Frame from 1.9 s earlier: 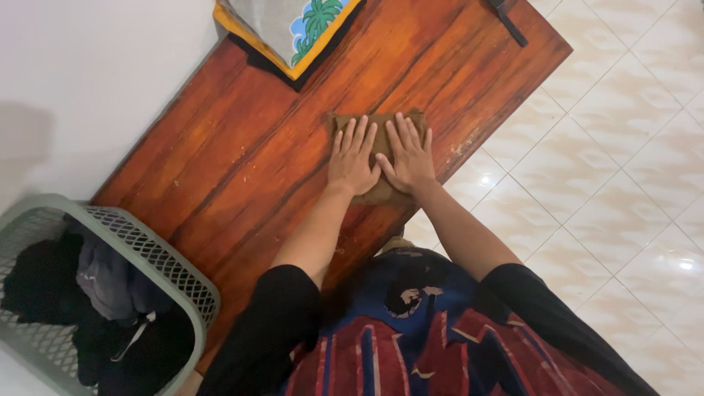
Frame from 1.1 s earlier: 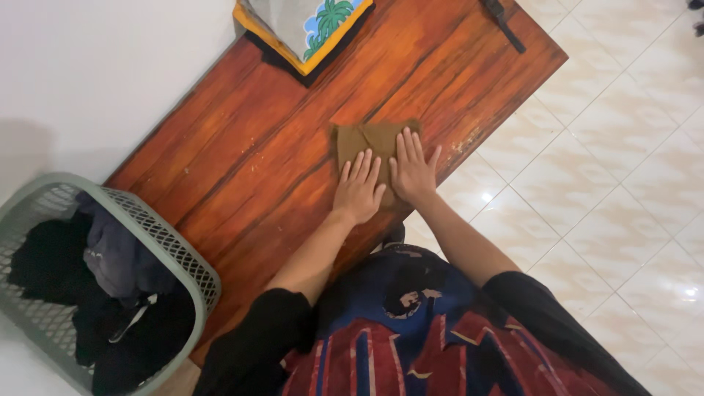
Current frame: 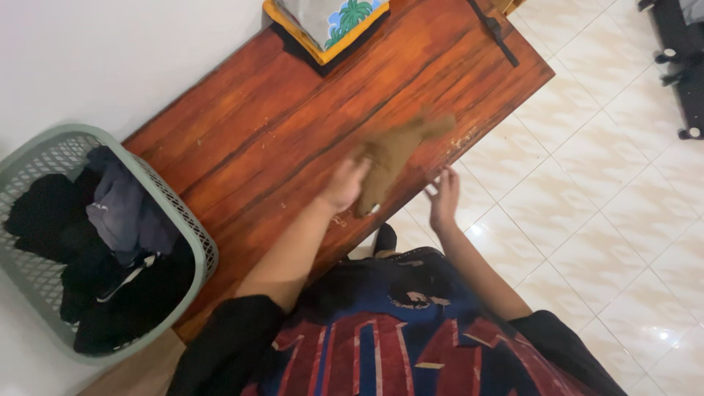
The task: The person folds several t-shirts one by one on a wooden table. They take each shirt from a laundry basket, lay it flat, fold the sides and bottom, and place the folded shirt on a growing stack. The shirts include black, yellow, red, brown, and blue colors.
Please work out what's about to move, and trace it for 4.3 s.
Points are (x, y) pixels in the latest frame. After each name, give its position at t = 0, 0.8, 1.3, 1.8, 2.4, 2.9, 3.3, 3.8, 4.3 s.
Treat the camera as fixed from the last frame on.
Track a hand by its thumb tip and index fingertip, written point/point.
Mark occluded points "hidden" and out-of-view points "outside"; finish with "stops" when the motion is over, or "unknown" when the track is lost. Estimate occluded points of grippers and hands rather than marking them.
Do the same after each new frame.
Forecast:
brown t-shirt: (391, 157) (368, 159) (364, 149) (366, 149) (362, 148) (364, 153) (365, 146) outside outside
left hand: (368, 160)/(377, 156) (341, 188)/(330, 164) (365, 186)/(363, 160) (366, 182)/(363, 156) (365, 184)/(362, 157) (348, 171)/(317, 153) (347, 143)/(348, 137) (347, 2)/outside (354, 94)/(329, 64)
right hand: (445, 171)/(443, 165) (395, 150)/(409, 128) (364, 179)/(369, 151) (374, 177)/(382, 150) (395, 166)/(401, 166) (391, 175)/(395, 165) (396, 147)/(395, 138) outside (374, 95)/(375, 62)

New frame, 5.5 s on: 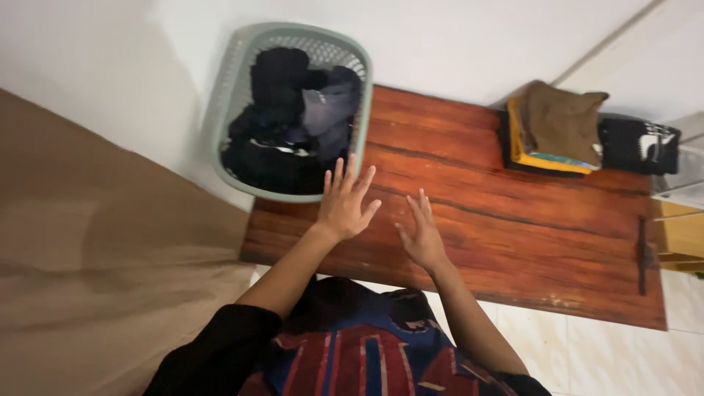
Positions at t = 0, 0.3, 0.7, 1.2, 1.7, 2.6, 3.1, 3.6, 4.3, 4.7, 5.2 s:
navy blue t-shirt: (330, 113) (330, 113) (330, 113) (345, 113) (343, 180) (418, 248) (477, 290) (470, 217) (488, 248) (471, 241) (453, 224)
left hand: (377, 203)/(370, 166) (319, 176)/(312, 141) (309, 171)/(303, 141) (305, 172)/(295, 139) (308, 175)/(307, 147) (541, 300)/(558, 299) (480, 219)/(501, 215) (550, 119)/(567, 109) (445, 235)/(443, 194) (427, 167)/(431, 164) (435, 213)/(432, 178)
right hand: (397, 227)/(408, 196) (344, 200)/(350, 172) (314, 163)/(313, 146) (335, 145)/(342, 146) (352, 227)/(368, 218) (476, 305)/(471, 303) (562, 347)/(555, 330) (508, 291)/(492, 278) (520, 305)/(529, 306) (556, 300)/(556, 300) (534, 297)/(559, 302)

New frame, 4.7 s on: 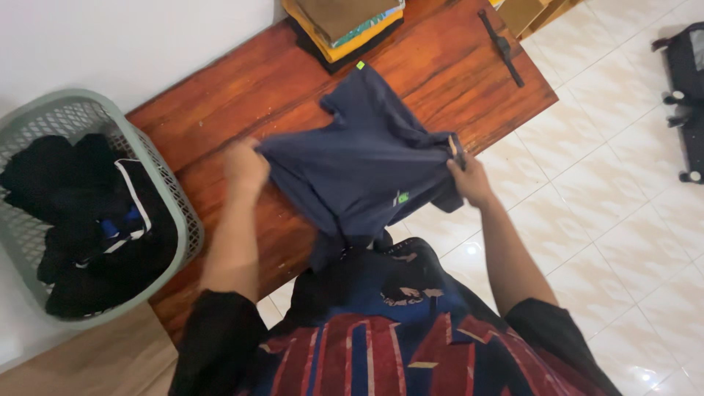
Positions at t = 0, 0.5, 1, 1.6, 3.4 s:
navy blue t-shirt: (361, 165) (335, 164) (332, 172) (340, 196) (28, 250)
left hand: (257, 154)/(259, 147) (300, 187)/(270, 160) (297, 227)/(267, 214) (140, 234)/(98, 195) (69, 276)/(45, 272)
right hand: (448, 162)/(450, 161) (433, 174)/(455, 156) (428, 186)/(424, 184) (529, 173)/(539, 117) (375, 192)/(373, 182)

